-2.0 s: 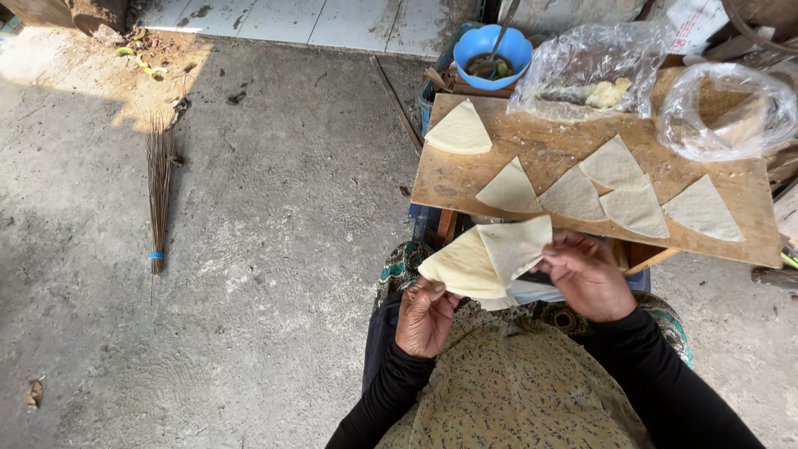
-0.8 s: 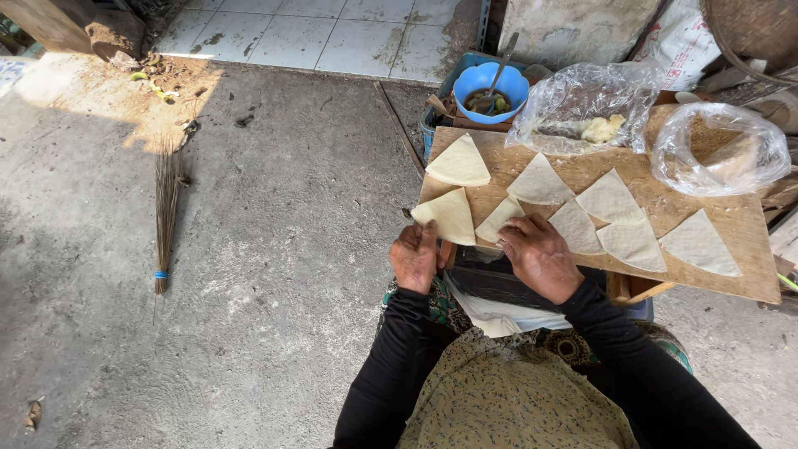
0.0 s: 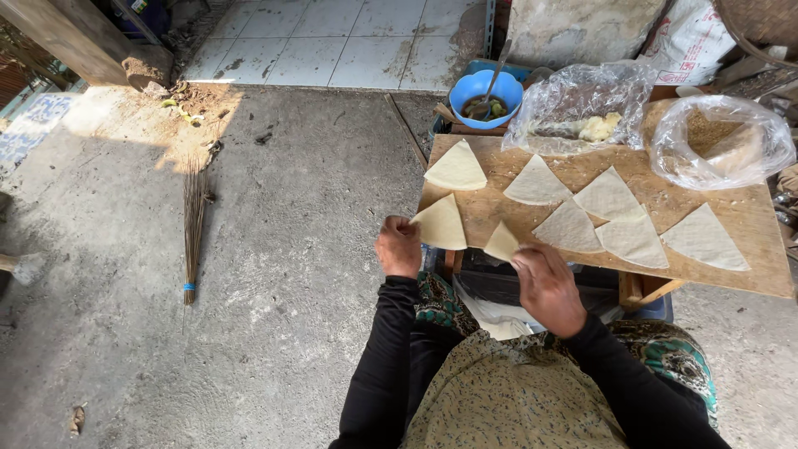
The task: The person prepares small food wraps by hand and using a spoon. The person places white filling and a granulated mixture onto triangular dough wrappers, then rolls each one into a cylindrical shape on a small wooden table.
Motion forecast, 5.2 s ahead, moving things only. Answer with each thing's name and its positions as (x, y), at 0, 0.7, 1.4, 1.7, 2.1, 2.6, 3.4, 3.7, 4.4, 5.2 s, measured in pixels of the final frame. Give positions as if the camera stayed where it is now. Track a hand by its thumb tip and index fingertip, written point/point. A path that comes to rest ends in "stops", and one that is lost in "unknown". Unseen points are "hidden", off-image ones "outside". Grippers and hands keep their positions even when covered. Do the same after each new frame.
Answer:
stack of triangular dough wrappers: (440, 223) (459, 166) stops
triangular dough wrapper: (503, 243) (545, 295) (536, 305) (530, 314) (526, 314) (521, 320) (535, 320) (552, 291) (491, 220) (499, 228)
triangular dough wrapper: hidden hidden hidden hidden hidden hidden (508, 311) (474, 293) (439, 305) (479, 314)
left hand: (417, 223)/(408, 225) (446, 183)/(440, 187) (525, 326)/(524, 316) (522, 335)/(526, 328) (517, 337)/(518, 327) (535, 356)/(530, 343) (498, 331)/(500, 326) (432, 307)/(433, 307) (426, 305)/(424, 305) (477, 316)/(470, 314)
right hand: (514, 262)/(517, 258) (564, 293)/(563, 288) (531, 332)/(529, 321) (533, 342)/(533, 333) (524, 356)/(529, 342) (532, 353)/(536, 337) (544, 326)/(538, 318) (573, 299)/(575, 291) (507, 228)/(507, 223) (489, 317)/(487, 303)

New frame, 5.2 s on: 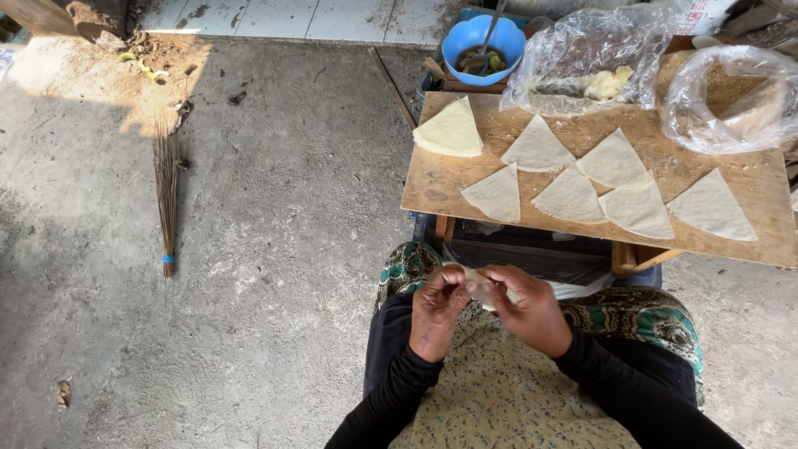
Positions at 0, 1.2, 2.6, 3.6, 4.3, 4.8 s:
triangular dough wrapper: (475, 282) (465, 228) (447, 178) stops
triangular dough wrapper: (637, 208) (637, 208) (637, 208) (628, 195) (631, 237) (615, 244)
left hand: (473, 285)/(466, 282) (448, 235)/(452, 222) (543, 223)/(543, 196) (597, 230)/(594, 206) (618, 240)/(610, 238) (597, 237)/(582, 241)
right hand: (485, 285)/(483, 271) (525, 274)/(519, 266) (552, 222)/(565, 192) (620, 228)/(629, 206) (621, 255)/(626, 232) (630, 253)/(620, 241)

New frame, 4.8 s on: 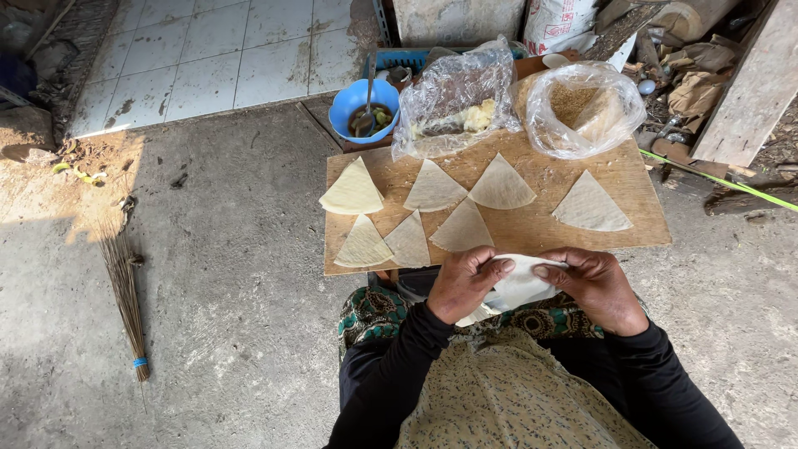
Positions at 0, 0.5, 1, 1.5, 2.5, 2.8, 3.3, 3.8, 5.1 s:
triangular dough wrapper: (526, 271) (520, 213) (525, 226) stops
white plastic spoon: hidden hidden hidden hidden (587, 119) (613, 163) (622, 212) (619, 212) (572, 222)
left hand: (510, 267)/(501, 272) (498, 227)/(500, 225) (504, 247)/(502, 227) stops
right hand: (544, 274)/(533, 263) (547, 239)/(535, 218) (587, 177)/(579, 170) (583, 133)/(586, 128) (626, 133)/(623, 127) (668, 185)/(661, 173) (678, 234)/(673, 220) (675, 231)/(672, 220) (634, 234)/(626, 230)

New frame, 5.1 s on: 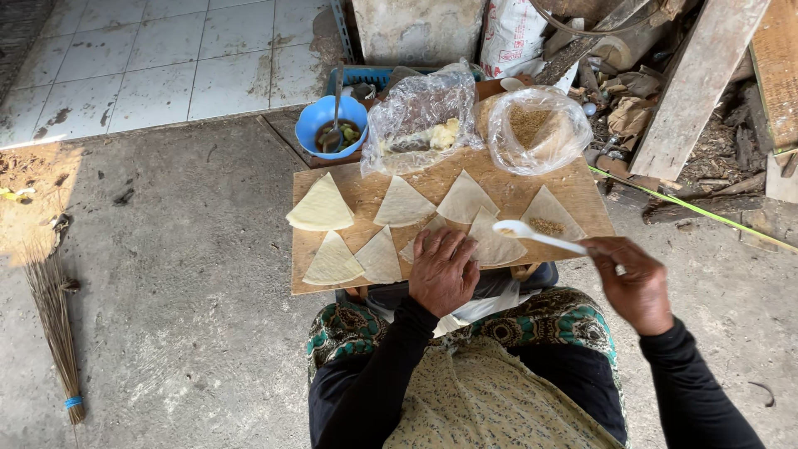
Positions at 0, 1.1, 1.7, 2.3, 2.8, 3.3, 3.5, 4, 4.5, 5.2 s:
white plastic spoon: (539, 237) hidden (556, 146) (524, 241) (526, 240) (491, 211) (494, 202) (526, 131) (544, 136) (500, 208)
right hand: (594, 249)/(587, 245) (553, 146)/(544, 143) (609, 162)/(602, 156) (576, 254)/(570, 243) (581, 245)/(575, 238) (540, 223)/(530, 210) (552, 222)/(543, 208) (546, 140)/(543, 132) (587, 149)/(582, 143) (546, 220)/(539, 210)

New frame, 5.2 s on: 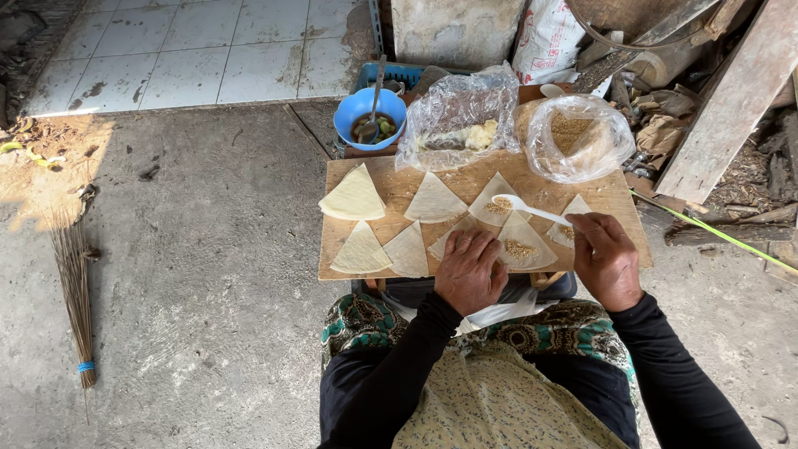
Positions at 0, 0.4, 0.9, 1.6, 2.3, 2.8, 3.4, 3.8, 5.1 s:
white plastic spoon: (531, 211) (539, 193) (563, 172) (593, 146) (471, 199) (462, 199) (467, 197) (492, 219) (440, 259)
left hand: (502, 265)/(497, 246) (502, 266)/(496, 247) (502, 266)/(496, 246) (502, 266)/(495, 248) (465, 345)/(466, 341) (430, 333)/(425, 329) stops
right hand: (577, 227)/(572, 216) (592, 218)/(585, 210) (600, 165)/(594, 159) (646, 162)/(638, 158) (513, 199)/(507, 192) (508, 198)/(500, 190) (513, 196)/(507, 189) (543, 223)/(537, 217) (486, 267)/(481, 259)

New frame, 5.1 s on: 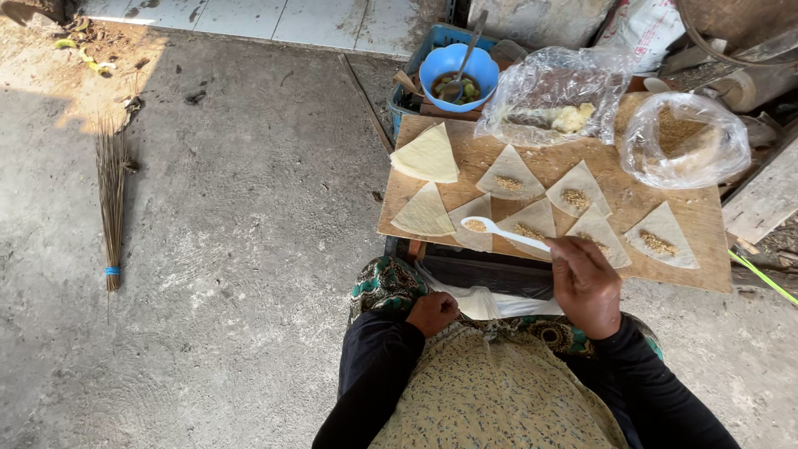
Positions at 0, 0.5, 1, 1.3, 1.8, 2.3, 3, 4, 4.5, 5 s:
white plastic spoon: (505, 233) (531, 212) (627, 174) (677, 154) (701, 147) (479, 207) (505, 179) hidden hidden hidden
left hand: (458, 311)/(450, 310) (460, 312)/(451, 312) (456, 306)/(450, 305) (456, 307)/(451, 307) (458, 307)/(452, 306) (461, 308)/(455, 307) (459, 307)/(452, 308) (455, 297)/(453, 301) (457, 285)/(457, 293) (460, 285)/(461, 291)
right hand: (553, 250)/(550, 241) (592, 243)/(587, 233) (682, 165)/(673, 156) (722, 169)/(713, 161) (749, 177)/(742, 168) (528, 209)/(520, 205) (569, 202)/(559, 194) (567, 153)/(551, 142) (535, 216)/(527, 209) (550, 133)/(524, 108)

